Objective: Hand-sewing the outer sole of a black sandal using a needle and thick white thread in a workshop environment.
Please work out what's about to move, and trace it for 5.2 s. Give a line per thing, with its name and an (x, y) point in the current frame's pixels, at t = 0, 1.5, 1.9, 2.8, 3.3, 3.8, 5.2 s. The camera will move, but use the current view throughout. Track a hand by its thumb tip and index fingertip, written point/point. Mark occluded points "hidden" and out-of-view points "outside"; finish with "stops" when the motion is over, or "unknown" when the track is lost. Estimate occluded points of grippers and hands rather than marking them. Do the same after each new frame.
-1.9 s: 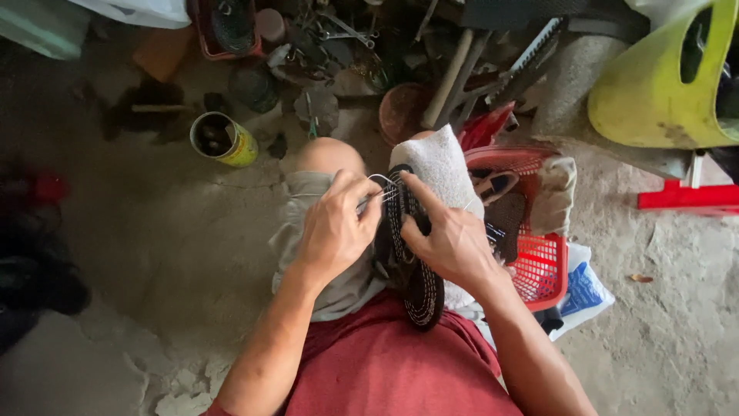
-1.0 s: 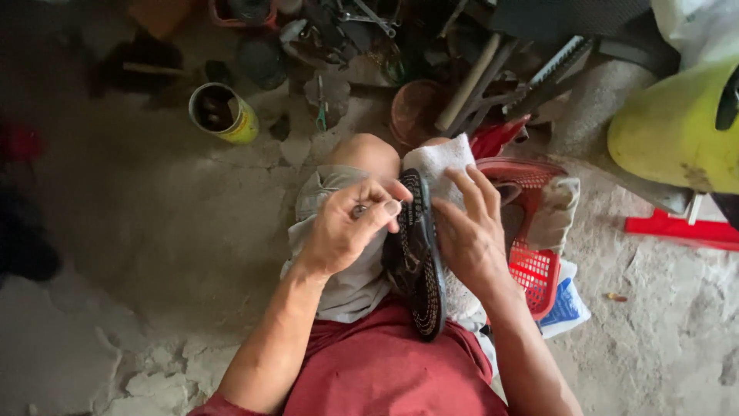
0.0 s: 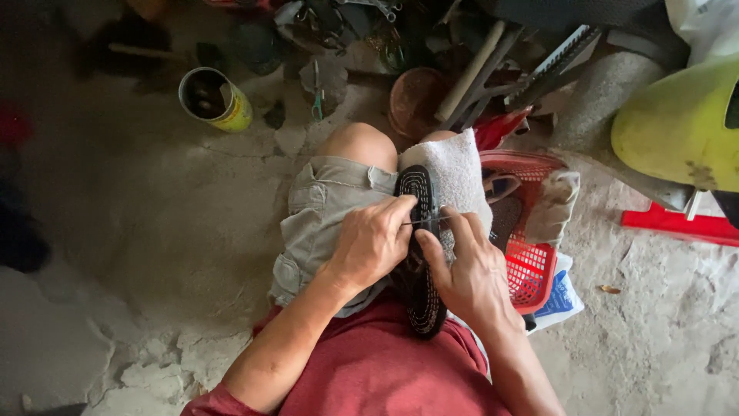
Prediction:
black sandal: (420, 252) (464, 265) (464, 265) (421, 251) (387, 253) (394, 261) (403, 268)
sewing awl needle: (418, 222) (448, 224) (450, 225) (407, 202) (385, 199) (391, 201) (371, 205)
thick white thread: (441, 217) (444, 207) (444, 207) (444, 207) (414, 211) (418, 205) (423, 213)
left hand: (406, 218)/(416, 209) (418, 248)/(441, 230) (417, 248)/(441, 231) (381, 214)/(405, 208) (367, 202)/(379, 202) (379, 203)/(382, 208) (374, 218)/(359, 211)
right hand: (420, 237)/(441, 210) (468, 247)/(456, 230) (466, 246)/(455, 229) (405, 233)/(422, 205) (422, 224)/(422, 212) (429, 205)/(426, 201) (424, 230)/(415, 217)

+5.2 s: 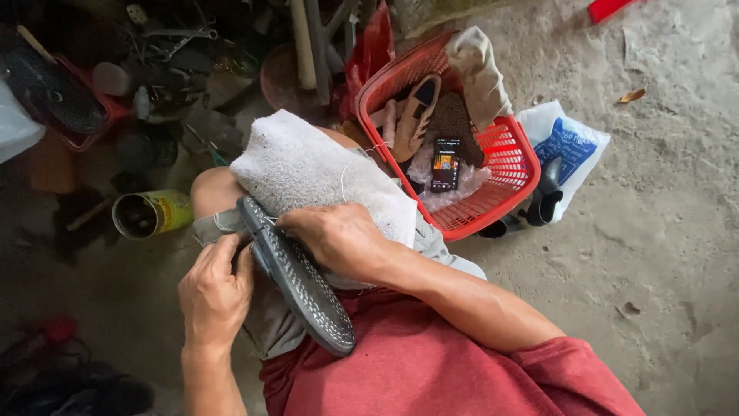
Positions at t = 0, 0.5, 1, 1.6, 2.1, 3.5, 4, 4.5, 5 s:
black sandal: (296, 275) (288, 271) (268, 280) (304, 264) (309, 259) (309, 264) (316, 258) (323, 256) (355, 251)
sewing awl needle: (245, 237) (223, 269) (223, 249) (258, 250) (241, 232) (270, 259) (309, 250) (320, 244) (263, 236)
thick white thread: (273, 220) (236, 248) (224, 238) (246, 241) (237, 228) (304, 214) (284, 242) (310, 247) (275, 239)
left hand: (252, 247)/(242, 248) (240, 279)/(217, 296) (228, 256)/(217, 236) (261, 248)/(270, 247) (250, 226)/(246, 231) (273, 260)/(281, 260) (300, 256)/(303, 264) (314, 250)/(312, 255) (270, 265)/(266, 240)
right hand: (291, 230)/(279, 223) (305, 260)/(306, 258) (243, 298)/(242, 223) (288, 251)/(284, 197) (301, 241)/(289, 194) (343, 203)/(356, 207) (325, 262)/(323, 219) (332, 254)/(340, 239) (369, 253)/(344, 211)

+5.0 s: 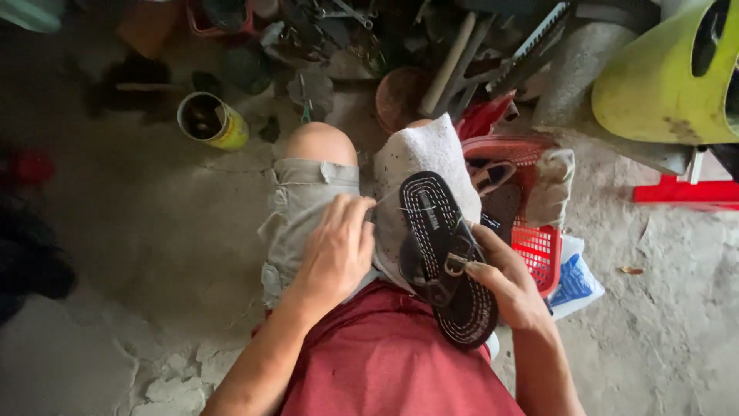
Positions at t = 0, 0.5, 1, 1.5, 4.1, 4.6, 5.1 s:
sewing awl needle: (379, 201) (417, 222) (421, 221) (421, 221) hidden hidden hidden
left hand: (369, 228)/(377, 206) (391, 252)/(411, 234) (393, 250)/(416, 229) (392, 251)/(416, 229) (283, 169)/(297, 164) (273, 159)/(285, 151) (320, 159)/(325, 150)

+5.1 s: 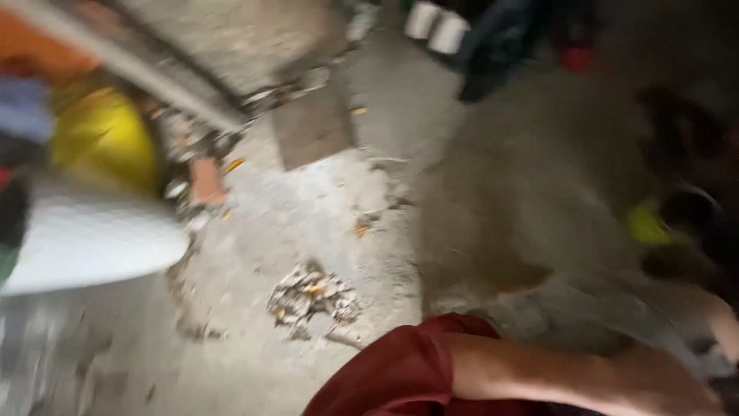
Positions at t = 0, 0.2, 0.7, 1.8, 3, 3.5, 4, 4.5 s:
sewing awl needle: hidden hidden hidden (701, 406) outside outside outside outside
left hand: (715, 387)/(719, 388) outside (698, 414)/(669, 390) (696, 410)/(691, 403) outside outside outside outside
right hand: (676, 373)/(669, 374) outside outside outside outside outside outside outside

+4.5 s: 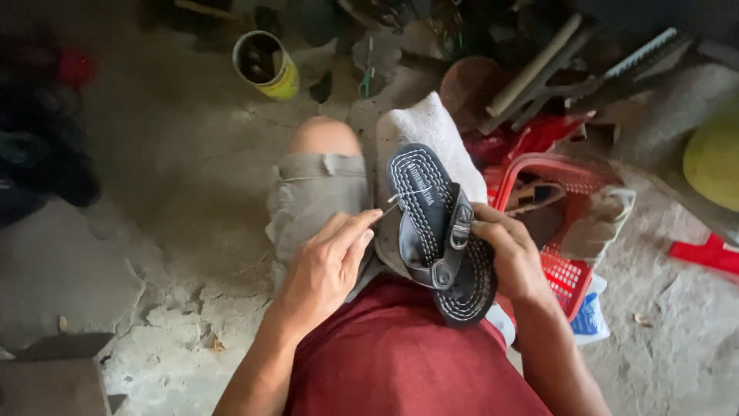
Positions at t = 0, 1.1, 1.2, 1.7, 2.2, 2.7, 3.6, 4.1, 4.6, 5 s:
black sandal: (440, 233) (447, 231) (447, 232) (415, 236) (402, 227) (392, 242) hidden hidden hidden (372, 251)
sewing awl needle: (387, 210) (428, 203) (428, 203) (396, 205) (392, 193) (378, 192) hidden hidden hidden (298, 233)
thick white thread: (411, 193) (411, 193) (411, 193) (411, 193) (411, 193) (407, 187) hidden hidden hidden (333, 193)
left hand: (366, 233)/(385, 215) (404, 230)/(426, 214) (404, 230)/(425, 213) (363, 225)/(390, 211) (372, 204)/(391, 200) (359, 202)/(377, 200) (413, 183)/(410, 202) unknown
right hand: (473, 226)/(456, 204) (459, 230)/(442, 208) (458, 230)/(443, 208) (429, 257)/(428, 205) (410, 252)/(417, 201) (415, 203)/(412, 190) unknown

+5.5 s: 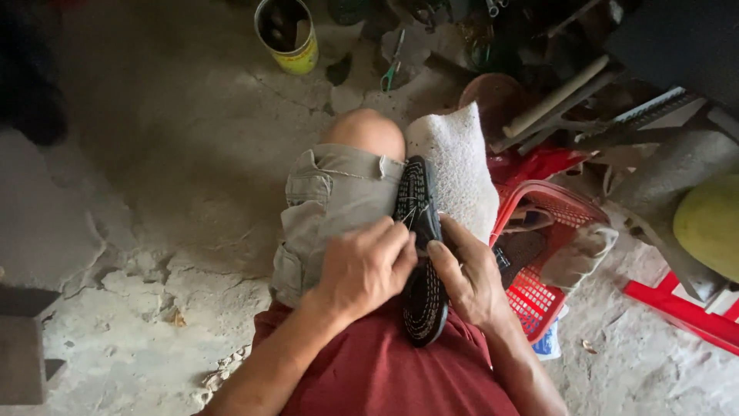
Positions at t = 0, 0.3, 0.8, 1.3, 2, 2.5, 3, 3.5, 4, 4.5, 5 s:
black sandal: (421, 251) (427, 255) (447, 257) (438, 246) (434, 247) (431, 250) (428, 245) (456, 241) (456, 236) (459, 236) (440, 238)
sewing awl needle: (411, 225) (412, 213) (437, 217) (423, 208) (410, 221) (415, 236) (425, 235) (418, 205) (444, 213) (443, 212) (421, 209)
thick white thread: (413, 213) (418, 212) (442, 208) (427, 199) (425, 207) (516, 235) (442, 206) stops
left hand: (408, 236)/(396, 252) (407, 214)/(393, 226) (427, 212)/(426, 216) (413, 207)/(419, 203) (411, 223)/(411, 224) (408, 237)/(404, 236) (399, 237)/(411, 235) (400, 227)/(415, 205) (416, 240)/(440, 218) (413, 238)/(440, 217) (387, 228)/(418, 215)
right hand: (432, 244)/(424, 216) (450, 246)/(426, 223) (469, 253)/(441, 238) (457, 240)/(430, 227) (455, 241)/(433, 233) (564, 237)/(543, 255) (452, 274)/(454, 289) (481, 275)/(466, 240) (485, 271)/(466, 247) (482, 277)/(463, 241) (447, 292)/(451, 229)

